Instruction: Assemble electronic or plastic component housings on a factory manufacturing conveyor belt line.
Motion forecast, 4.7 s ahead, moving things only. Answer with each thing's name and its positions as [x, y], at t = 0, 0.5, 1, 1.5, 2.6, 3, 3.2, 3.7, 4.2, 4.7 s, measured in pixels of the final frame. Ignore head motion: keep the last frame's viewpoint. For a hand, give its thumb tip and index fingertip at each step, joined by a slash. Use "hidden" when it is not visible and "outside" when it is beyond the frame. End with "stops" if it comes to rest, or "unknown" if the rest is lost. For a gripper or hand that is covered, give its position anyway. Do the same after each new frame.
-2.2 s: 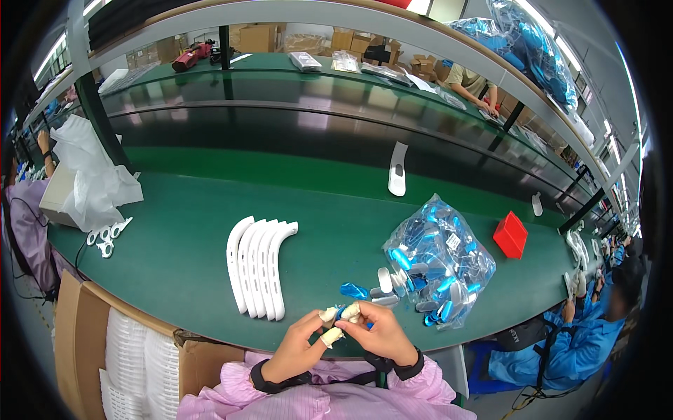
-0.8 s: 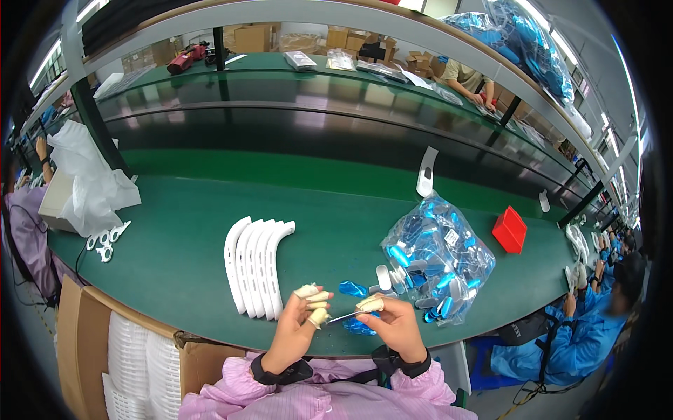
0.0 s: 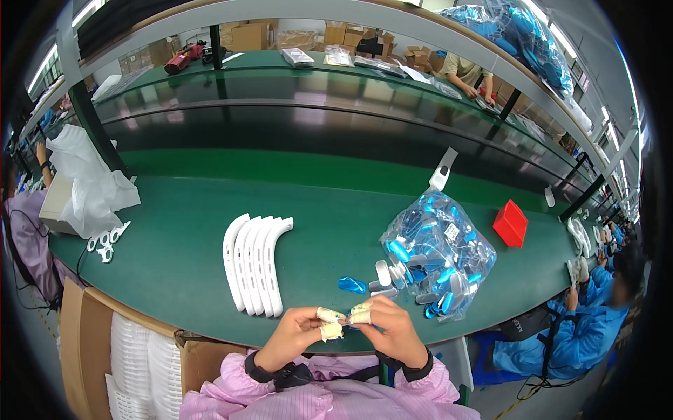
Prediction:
white curved plastic housing: [270, 265] [270, 265] [273, 260] [322, 288] [332, 304] [322, 290] stops
gray oval lens: [345, 320] [339, 321] [371, 300] [360, 302] [334, 317] [326, 300] [328, 301] stops
left hand: [335, 329]/[341, 319] [325, 308]/[335, 302] [291, 293]/[279, 258] [313, 309]/[310, 268] [330, 337]/[315, 280] [315, 313]/[300, 270] [317, 317]/[301, 273] [319, 323]/[306, 276] stops
right hand: [356, 327]/[351, 319] [358, 322]/[357, 315] [384, 298]/[375, 295] [371, 296]/[365, 289] [339, 307]/[337, 284] [337, 323]/[341, 318] stops

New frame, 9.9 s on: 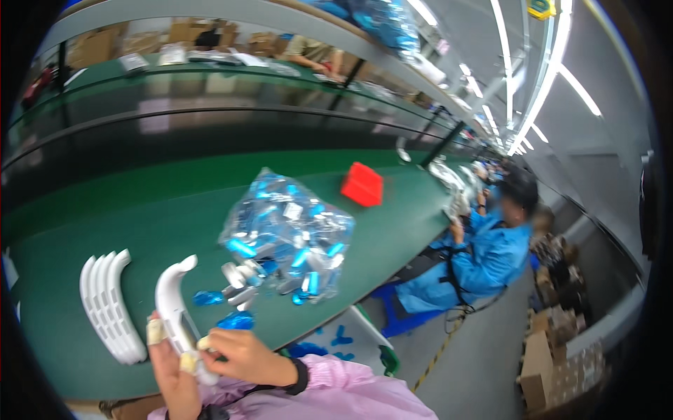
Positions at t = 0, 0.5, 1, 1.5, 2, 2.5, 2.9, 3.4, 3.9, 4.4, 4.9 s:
white curved plastic housing: [173, 315] [201, 310] [206, 311] [220, 309] [126, 320] [113, 319] [115, 317] [149, 259] [264, 149] stops
gray oval lens: [189, 329] [217, 322] [222, 323] [234, 318] [133, 328] [118, 327] [121, 325] [151, 260] [265, 149] stops
gray oval lens: hidden hidden hidden hidden hidden hidden hidden hidden hidden [221, 279] [203, 307]
left hand: [194, 356]/[160, 314] [192, 354]/[163, 317] [189, 355]/[162, 316] [189, 347]/[162, 312] [187, 347]/[155, 302] [192, 339]/[151, 298] [193, 345]/[153, 297] [158, 335]/[156, 327] [171, 341]/[162, 320] [208, 340]/[197, 315] [210, 340]/[204, 313]
right hand: [207, 353]/[209, 345] [207, 353]/[212, 347] [205, 356]/[213, 350] [220, 330]/[213, 308] [224, 346]/[212, 326] [213, 354]/[202, 324] [213, 353]/[204, 320] [212, 275]/[203, 268] [239, 285]/[237, 276] [228, 275]/[233, 276] [201, 325]/[212, 320]

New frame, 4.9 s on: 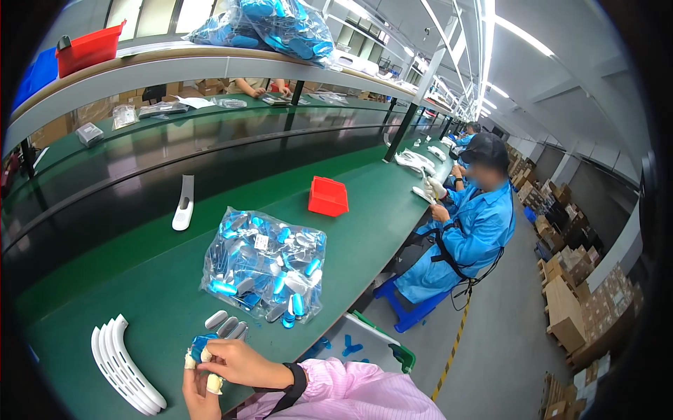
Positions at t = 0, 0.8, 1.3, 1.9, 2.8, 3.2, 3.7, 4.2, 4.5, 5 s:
white curved plastic housing: [126, 362] [126, 362] [126, 362] [126, 362] [148, 361] [161, 364] [163, 369] [173, 369] [142, 352] [194, 205]
gray oval lens: [200, 350] [197, 368] [212, 383] [205, 357] [179, 369] [169, 374] [166, 382] [179, 380] [177, 312] [194, 206]
blue protective film: [203, 343] [229, 366] hidden hidden hidden hidden hidden hidden hidden hidden
left hand: [214, 378]/[203, 355] [200, 378]/[199, 371] [215, 396]/[215, 391] [210, 372]/[197, 353] [177, 389]/[143, 358] [208, 401]/[162, 355] [203, 388]/[175, 357] [213, 389]/[182, 360] [183, 379]/[161, 348] [180, 388]/[168, 372]
right hand: [202, 366]/[211, 359] [235, 371]/[231, 358] [214, 372]/[213, 378] [225, 341]/[225, 350] [205, 357]/[194, 343] [196, 362]/[183, 347] [198, 370]/[181, 357] [201, 358]/[192, 342] [208, 381]/[196, 371] [199, 300]/[194, 290]

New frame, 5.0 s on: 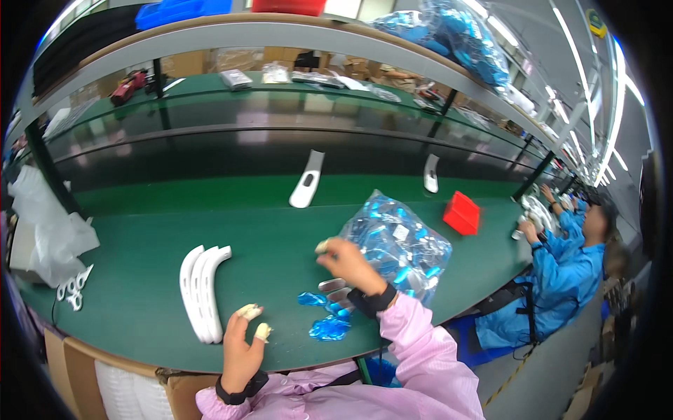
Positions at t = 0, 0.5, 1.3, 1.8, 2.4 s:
gray oval lens: hidden [305, 296] [295, 328] [294, 328] [307, 345]
blue protective film: hidden hidden [313, 326] [331, 324] hidden
left hand: [262, 330]/[259, 312] [298, 335]/[291, 309] [293, 333]/[297, 320] [294, 333]/[295, 322] [306, 358]/[304, 361]
right hand: [320, 261]/[320, 250] [308, 298]/[313, 296] [317, 327]/[326, 324] [322, 333]/[324, 315] [311, 329]/[304, 337]

